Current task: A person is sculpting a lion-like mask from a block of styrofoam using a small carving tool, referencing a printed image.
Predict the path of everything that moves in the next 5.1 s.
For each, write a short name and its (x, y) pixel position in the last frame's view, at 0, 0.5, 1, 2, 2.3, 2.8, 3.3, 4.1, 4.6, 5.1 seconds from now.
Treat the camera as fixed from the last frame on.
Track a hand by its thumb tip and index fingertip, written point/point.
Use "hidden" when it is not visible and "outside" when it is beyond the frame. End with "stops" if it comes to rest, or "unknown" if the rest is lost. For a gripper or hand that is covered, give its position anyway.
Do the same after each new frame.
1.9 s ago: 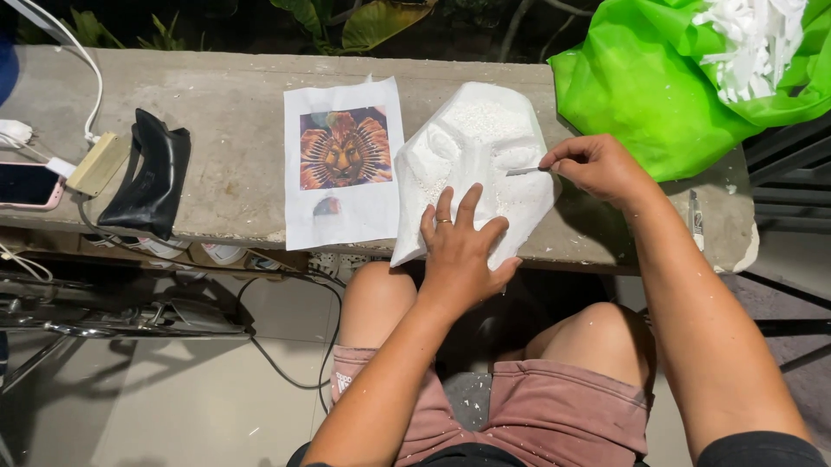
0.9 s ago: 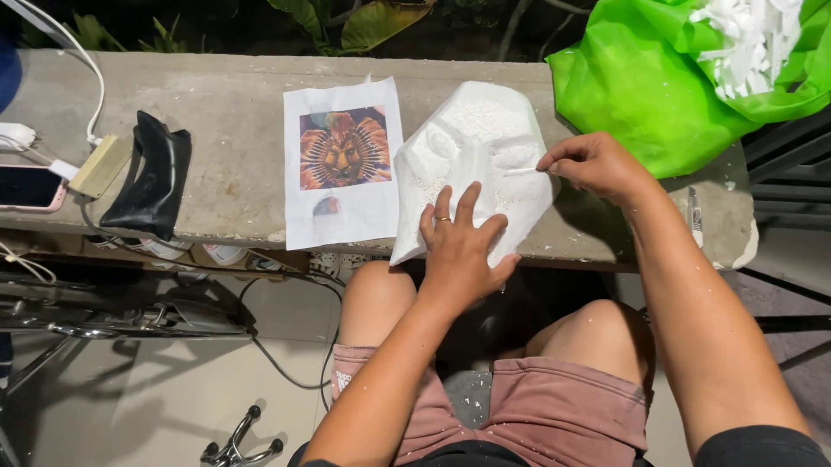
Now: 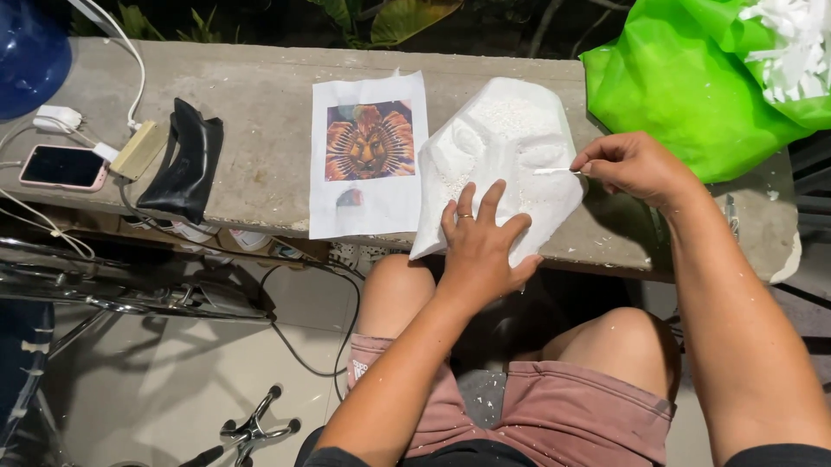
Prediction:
thin metal carving blade: (556, 170) (559, 171) (563, 171) (555, 180) (553, 184) (572, 191) (622, 179) (670, 185) (694, 176) (643, 178)
left hand: (535, 262)/(525, 231) (535, 263)/(525, 228) (534, 263)/(524, 228) (535, 262)/(524, 227) (535, 263)/(525, 228) (536, 264)/(525, 228) (554, 214)/(546, 188) (571, 183)/(564, 183) (632, 222)/(647, 208) (543, 248)/(498, 178)
right hand: (583, 171)/(574, 171) (585, 173)/(578, 165) (588, 170)/(579, 165) (584, 178)/(578, 170) (584, 181)/(576, 172) (598, 189)/(593, 182) (643, 197)/(640, 180) (684, 207)/(683, 194) (697, 204)/(699, 200) (651, 191)/(658, 184)

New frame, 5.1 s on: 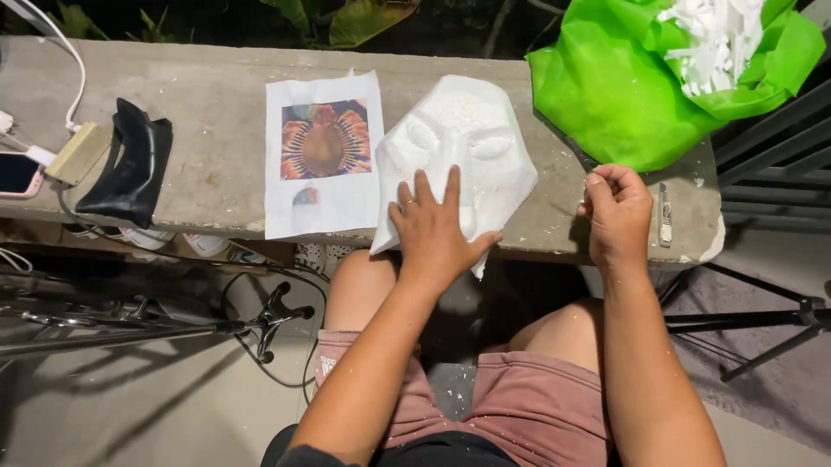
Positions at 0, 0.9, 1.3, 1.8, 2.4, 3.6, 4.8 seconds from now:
white styrofoam lion mask: (456, 169) (476, 183) stops
thin metal carving blade: (583, 166) (507, 222) (507, 224) (499, 219) (502, 216) stops
left hand: (494, 235)/(448, 169) (453, 223)/(458, 175) (462, 219)/(461, 177) stops
right hand: (591, 178)/(597, 172) (533, 243)/(523, 231) (532, 248)/(524, 236) (524, 243)/(520, 235) (525, 238)/(523, 236) (525, 237)/(526, 235) (524, 229)/(526, 230)

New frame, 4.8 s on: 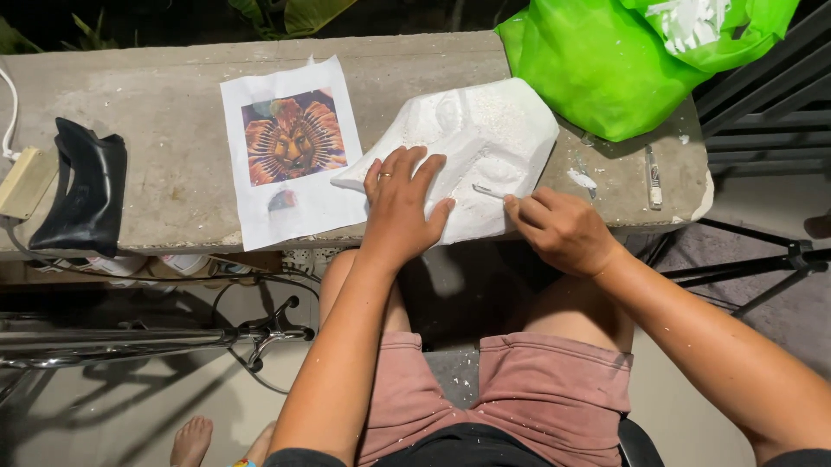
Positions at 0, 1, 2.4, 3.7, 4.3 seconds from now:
thin metal carving blade: (491, 193) (493, 192) (494, 189) (498, 190) (511, 186)
right hand: (514, 208)/(515, 209) (513, 198)/(515, 211) (516, 193)/(519, 203) (522, 192)/(524, 199) (535, 187)/(536, 194)

